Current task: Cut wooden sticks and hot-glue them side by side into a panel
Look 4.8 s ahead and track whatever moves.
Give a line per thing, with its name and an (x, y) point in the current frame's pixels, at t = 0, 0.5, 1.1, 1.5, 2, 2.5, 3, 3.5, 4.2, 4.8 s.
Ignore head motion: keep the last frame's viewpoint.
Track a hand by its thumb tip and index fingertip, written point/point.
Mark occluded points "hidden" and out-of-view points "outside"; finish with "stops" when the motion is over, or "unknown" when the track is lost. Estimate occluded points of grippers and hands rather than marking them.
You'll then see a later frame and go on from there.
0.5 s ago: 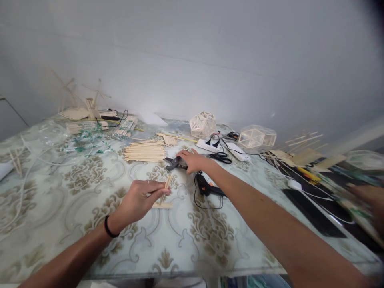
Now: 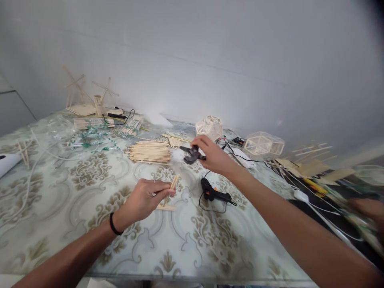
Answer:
dark metal cutting shears: (193, 154) (187, 172) (186, 173) (187, 174) (200, 153) (188, 167) (188, 173) (191, 173) (190, 175) (189, 176)
left hand: (175, 191)/(174, 195) (175, 192)/(171, 195) (175, 190)/(173, 197) (175, 191)/(175, 197) (174, 188)/(172, 193) (173, 188)/(172, 192) (173, 190)/(173, 191) (172, 201)/(168, 199) (170, 198)/(170, 191) (174, 190)/(171, 189)
right hand: (189, 156)/(186, 147) (192, 168)/(183, 163) (199, 175)/(193, 171) (196, 174)/(194, 170) (199, 161)/(209, 162) (170, 178)/(173, 183) (169, 179)/(173, 185) (167, 179)/(173, 183) (169, 179)/(175, 185) (171, 180)/(175, 186)

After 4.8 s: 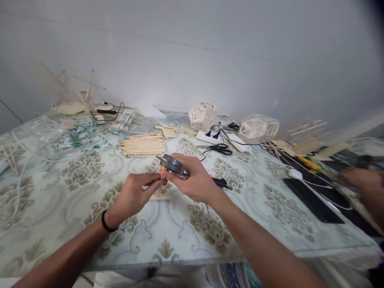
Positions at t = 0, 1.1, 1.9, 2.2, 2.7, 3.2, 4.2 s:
dark metal cutting shears: (173, 166) (154, 154) (174, 174) (171, 179) (188, 155) (187, 156) (180, 163)
right hand: (160, 172)/(165, 178) (157, 160)/(158, 155) (162, 182)/(163, 178) (160, 186)/(160, 179) (168, 167)/(169, 165) (169, 167)/(173, 175) (165, 172)/(169, 176)

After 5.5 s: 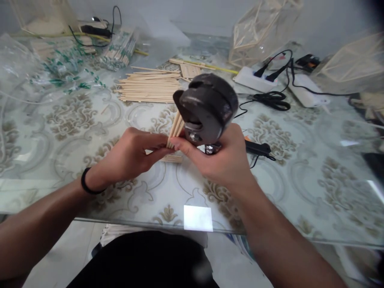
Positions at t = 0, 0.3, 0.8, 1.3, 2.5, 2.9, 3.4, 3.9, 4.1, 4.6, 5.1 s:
dark metal cutting shears: (205, 116) (203, 118) (200, 126) (197, 134) (192, 124) (194, 126) (192, 128) (211, 122) (212, 111) (199, 109) (194, 110)
small bunch of wooden sticks: (176, 132) (176, 133) (175, 132) (175, 130) (173, 133) (171, 140) (172, 138) (173, 132) (174, 134) (175, 131) (172, 130)
left hand: (170, 150)/(168, 155) (171, 151)/(166, 155) (171, 152)/(165, 155) (170, 152)/(163, 156) (171, 148)/(164, 156) (153, 131)/(146, 137) (165, 147)/(167, 143) (170, 146)/(171, 149) (172, 147)/(172, 149) (169, 147)/(167, 147) (169, 146)/(166, 146)
right hand: (170, 141)/(182, 148) (169, 140)/(184, 149) (176, 141)/(181, 144) (176, 144)/(179, 143) (169, 137)/(180, 145) (169, 137)/(179, 144) (170, 138)/(179, 144) (184, 129)/(186, 132) (217, 117)/(210, 100) (223, 108)/(205, 101) (218, 106)/(200, 102)

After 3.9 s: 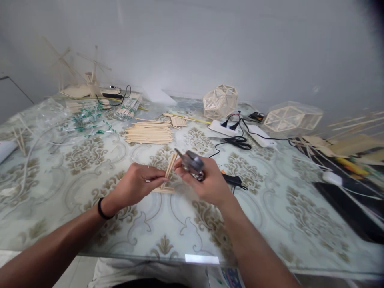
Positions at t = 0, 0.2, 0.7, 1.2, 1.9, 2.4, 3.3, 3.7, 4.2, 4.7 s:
dark metal cutting shears: (193, 165) (193, 158) (185, 156) (182, 156) (184, 156) (213, 136) (200, 160) (200, 162) (193, 164) (194, 157)
single wooden stick: hidden hidden hidden hidden hidden hidden (165, 152) (153, 179) (156, 174) (156, 174)
left hand: (168, 179)/(168, 182) (169, 180)/(169, 182) (167, 180)/(165, 180) (167, 180)/(164, 179) (169, 180)/(163, 183) (169, 180)/(165, 181) (157, 167)/(160, 169) (150, 179)/(148, 176) (150, 162)/(149, 155) (139, 150)/(138, 143)
right hand: (176, 168)/(178, 171) (197, 161)/(191, 152) (200, 156)/(188, 153) (196, 154)/(185, 153) (195, 152)/(197, 158) (186, 146)/(190, 156) (173, 167)/(176, 168) (174, 168)/(175, 170) (173, 169)/(174, 171) (178, 163)/(177, 165)

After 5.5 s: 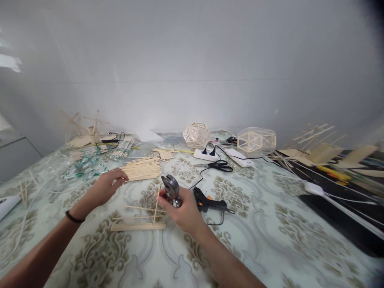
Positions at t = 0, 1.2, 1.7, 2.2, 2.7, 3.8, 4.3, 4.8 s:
dark metal cutting shears: (172, 190) (167, 195) (181, 198) (161, 199) (161, 198) (160, 200) (163, 197) (163, 198)
small bunch of wooden sticks: (157, 204) (151, 205) (147, 206) (140, 209) (145, 207) (148, 202) stops
left hand: (129, 181)/(128, 176) (152, 200)/(155, 204) (150, 202)/(152, 209) (133, 194)/(136, 197) (145, 196)/(147, 196) (150, 202)/(152, 207) stops
right hand: (158, 197)/(160, 199) (151, 204)/(152, 206) (154, 205)/(152, 201) (141, 216)/(145, 218) (145, 212)/(151, 214) (148, 211)/(150, 212) stops

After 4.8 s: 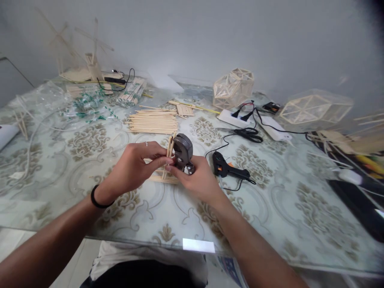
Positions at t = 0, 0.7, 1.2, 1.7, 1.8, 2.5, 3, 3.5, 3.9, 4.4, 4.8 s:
dark metal cutting shears: (183, 154) (182, 153) (183, 153) (206, 143) (218, 143) (219, 151) (205, 152) (203, 152) (204, 155) (199, 157) (195, 159)
small bunch of wooden sticks: (169, 157) (169, 157) (170, 156) (175, 156) (179, 158) (181, 158) (175, 157) (174, 157) (176, 159) (175, 162) (173, 162)
left hand: (171, 160)/(171, 164) (172, 160)/(172, 165) (172, 160)/(174, 162) (176, 164)/(175, 167) (177, 167)/(175, 173) (171, 173)/(165, 181) (171, 173)/(169, 180) (174, 179)/(171, 175) (175, 176)/(172, 177) (184, 152)/(187, 153) (182, 151)/(185, 155)
right hand: (166, 166)/(167, 168) (168, 167)/(167, 167) (170, 166)/(168, 167) (180, 157)/(180, 157) (184, 155)/(182, 151) (182, 157)/(183, 156) (175, 159)/(175, 157) (174, 158)/(175, 159) (176, 158)/(178, 161) (172, 160)/(175, 164) (173, 161)/(178, 167)

